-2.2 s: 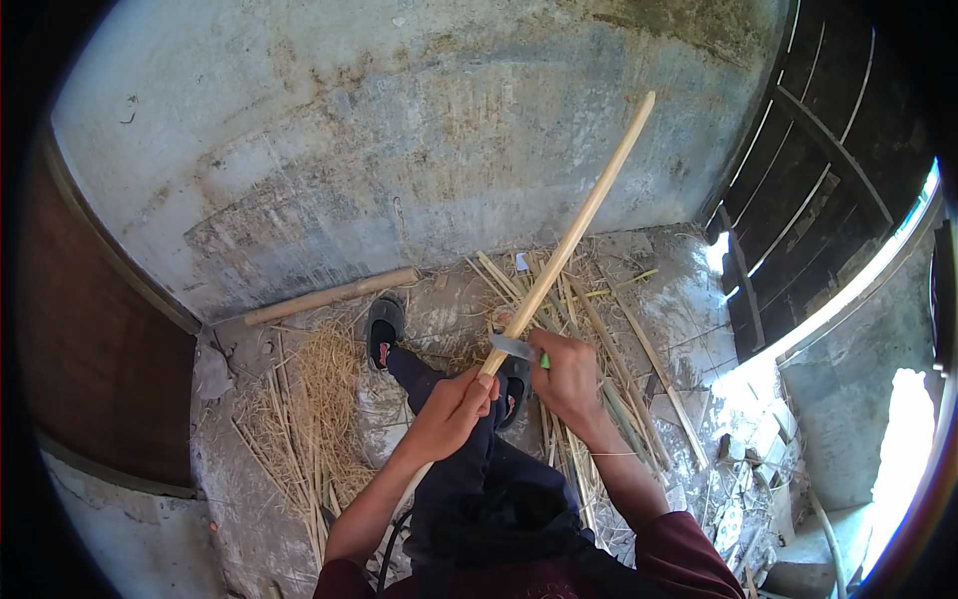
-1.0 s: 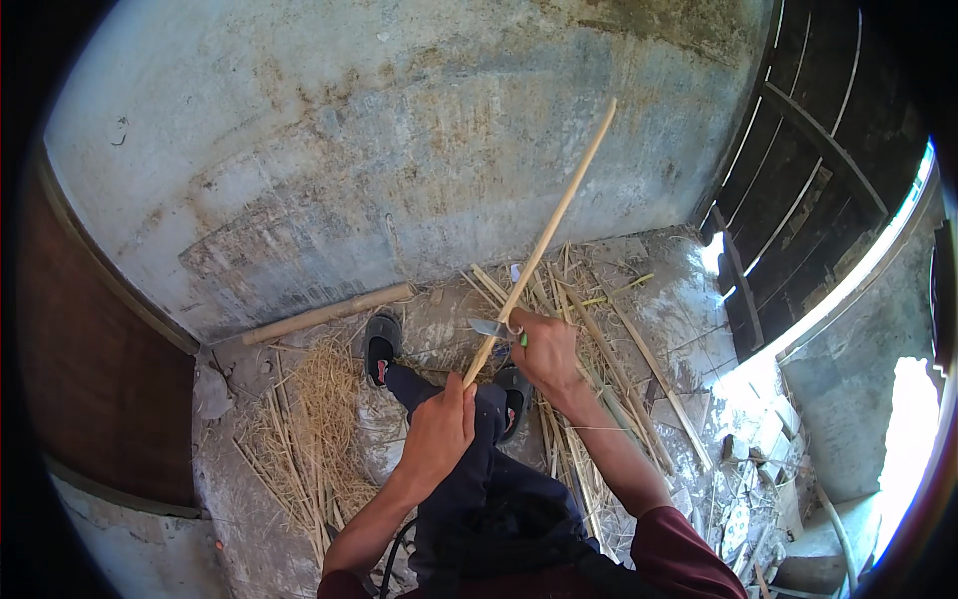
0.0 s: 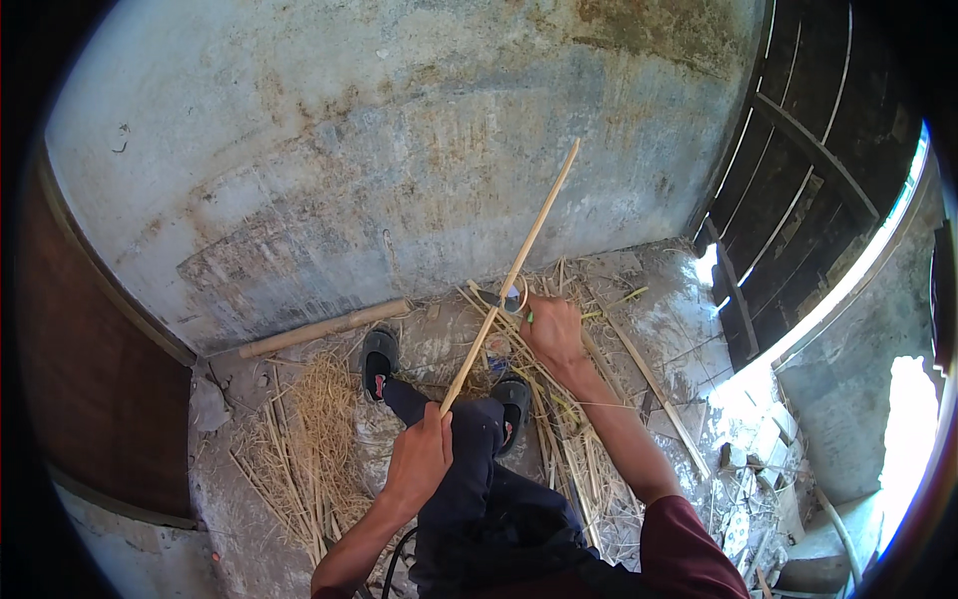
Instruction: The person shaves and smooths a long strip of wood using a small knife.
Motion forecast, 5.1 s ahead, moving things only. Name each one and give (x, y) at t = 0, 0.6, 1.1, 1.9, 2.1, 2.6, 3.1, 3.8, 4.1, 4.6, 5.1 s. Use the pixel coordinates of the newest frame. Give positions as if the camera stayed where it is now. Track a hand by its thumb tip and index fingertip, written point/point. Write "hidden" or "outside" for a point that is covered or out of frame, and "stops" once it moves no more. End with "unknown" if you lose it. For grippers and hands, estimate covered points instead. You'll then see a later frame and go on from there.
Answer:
long pale wooden strip: (495, 308) (506, 316) (507, 320) (511, 357) (492, 357) (484, 344) (543, 440) (498, 328) (508, 322) (546, 329) (552, 336)
small knife with green handle: (513, 307) (515, 308) (575, 250) (607, 242) (646, 269) hidden hidden hidden (616, 351) (565, 382) (524, 407)
left hand: (450, 418)/(438, 424) (459, 420)/(446, 424) (450, 432)/(438, 436) (441, 463)/(426, 465) (424, 464)/(412, 467) (432, 438)/(429, 447) (511, 454)/(498, 453) (445, 402)/(442, 421) (451, 406)/(460, 434) (483, 409)/(492, 430) (490, 415)/(501, 437)
right hand: (531, 316)/(526, 303) (534, 317)/(530, 298) (578, 270)/(576, 268) (622, 257)/(622, 255) (644, 279)/(648, 279) (587, 461)/(590, 467) (554, 375)/(558, 368) (604, 367)/(608, 360) (614, 365)/(618, 358) (571, 399)/(583, 387) (532, 429)/(538, 411)

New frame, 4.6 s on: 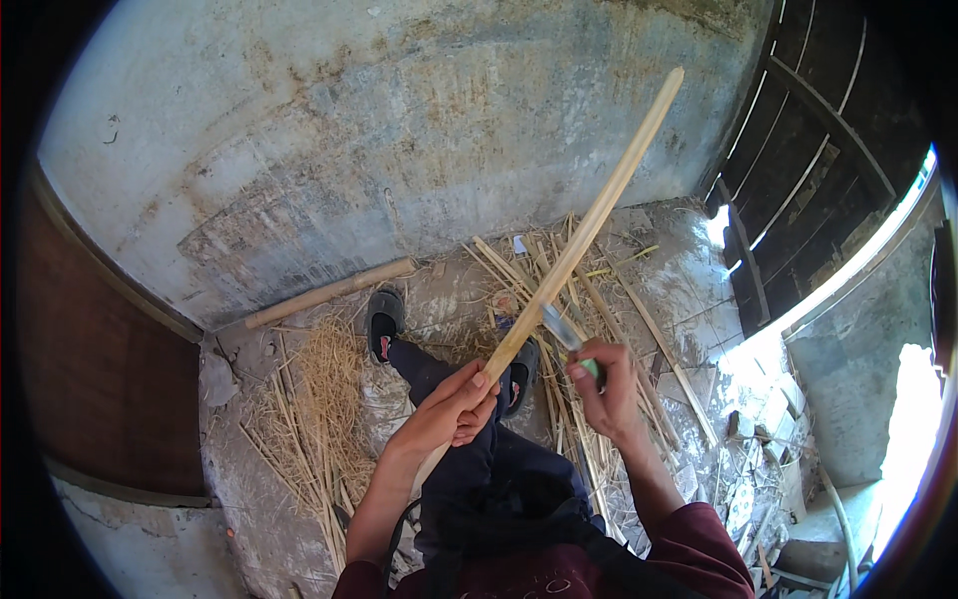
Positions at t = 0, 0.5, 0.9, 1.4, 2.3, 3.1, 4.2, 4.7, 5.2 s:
long pale wooden strip: (551, 285) (557, 292) (562, 296) (552, 291) (543, 286) (559, 299) (554, 299) (546, 305) (471, 305)
small knife with green handle: (572, 341) (527, 369) (526, 367) (604, 300) (553, 321) (549, 311) (609, 288) (583, 268) (705, 239)
left hand: (484, 371)/(495, 393) (492, 377)/(503, 401) (494, 384)/(506, 403) (489, 396)/(494, 418) (482, 394)/(482, 404) (479, 410)/(469, 413) (462, 422)/(452, 421) (450, 426)/(439, 424) (408, 436)/(402, 440)
right hand: (578, 360)/(590, 347) (537, 392)/(542, 374) (539, 389)/(541, 376) (592, 332)/(599, 333) (557, 353)/(560, 352) (572, 337)/(573, 332) (603, 303)/(603, 299) (600, 290)/(599, 286) (695, 241)/(695, 237)

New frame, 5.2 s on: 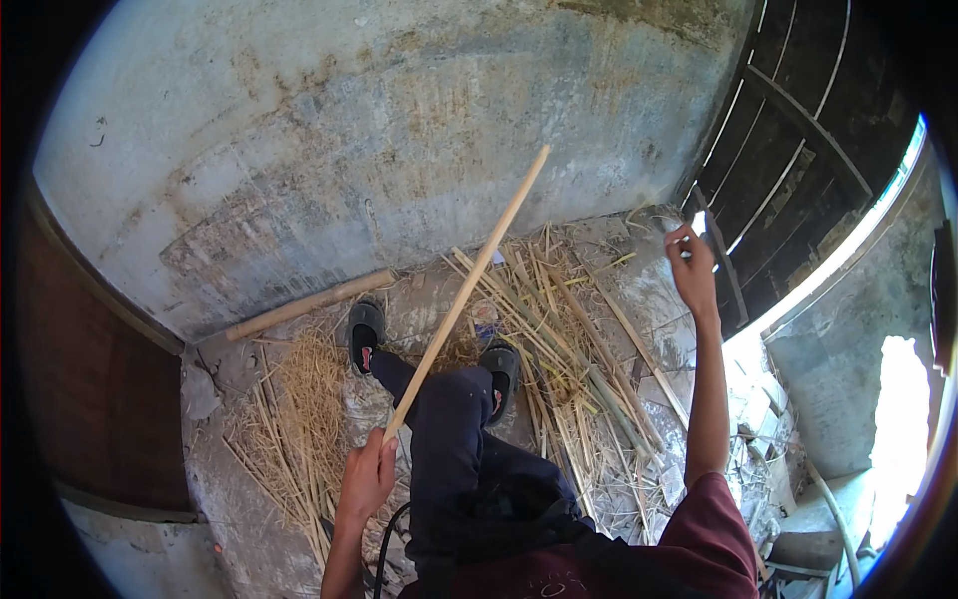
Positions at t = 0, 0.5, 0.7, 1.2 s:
long pale wooden strip: (454, 313) (470, 302) (493, 303) (536, 303)
small knife with green handle: (681, 244) (618, 291) (580, 317) (509, 376)
left hand: (396, 444)/(390, 448) (426, 417)/(426, 424) (457, 414)/(452, 418) (483, 411)/(471, 406)
right hand: (672, 246)/(672, 242) (616, 309)/(622, 297) (583, 339)/(590, 323) (522, 393)/(526, 378)

